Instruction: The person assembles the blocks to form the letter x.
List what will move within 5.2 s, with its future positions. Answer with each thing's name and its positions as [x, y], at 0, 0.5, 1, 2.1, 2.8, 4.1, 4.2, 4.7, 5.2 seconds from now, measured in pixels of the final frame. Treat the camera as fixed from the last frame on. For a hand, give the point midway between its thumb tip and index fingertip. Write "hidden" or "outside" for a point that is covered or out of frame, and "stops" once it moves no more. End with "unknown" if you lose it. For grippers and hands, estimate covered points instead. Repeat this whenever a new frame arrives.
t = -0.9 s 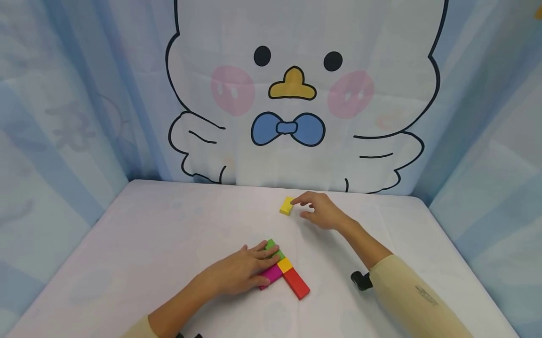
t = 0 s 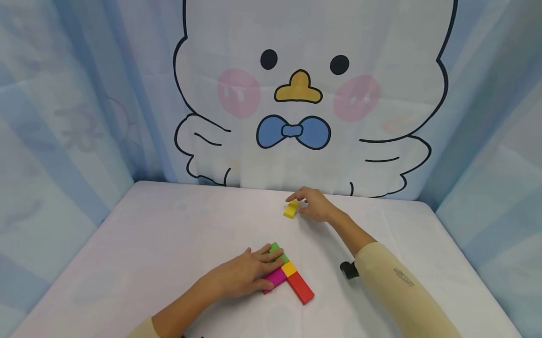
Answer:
yellow rectangular block: [291, 209] [291, 209] [292, 209] [293, 212] [301, 223] [307, 257] [307, 258] [303, 261] hidden
right hand: [295, 205] [293, 207] [292, 208] [295, 212] [302, 223] [307, 256] [306, 257] [303, 260] unknown

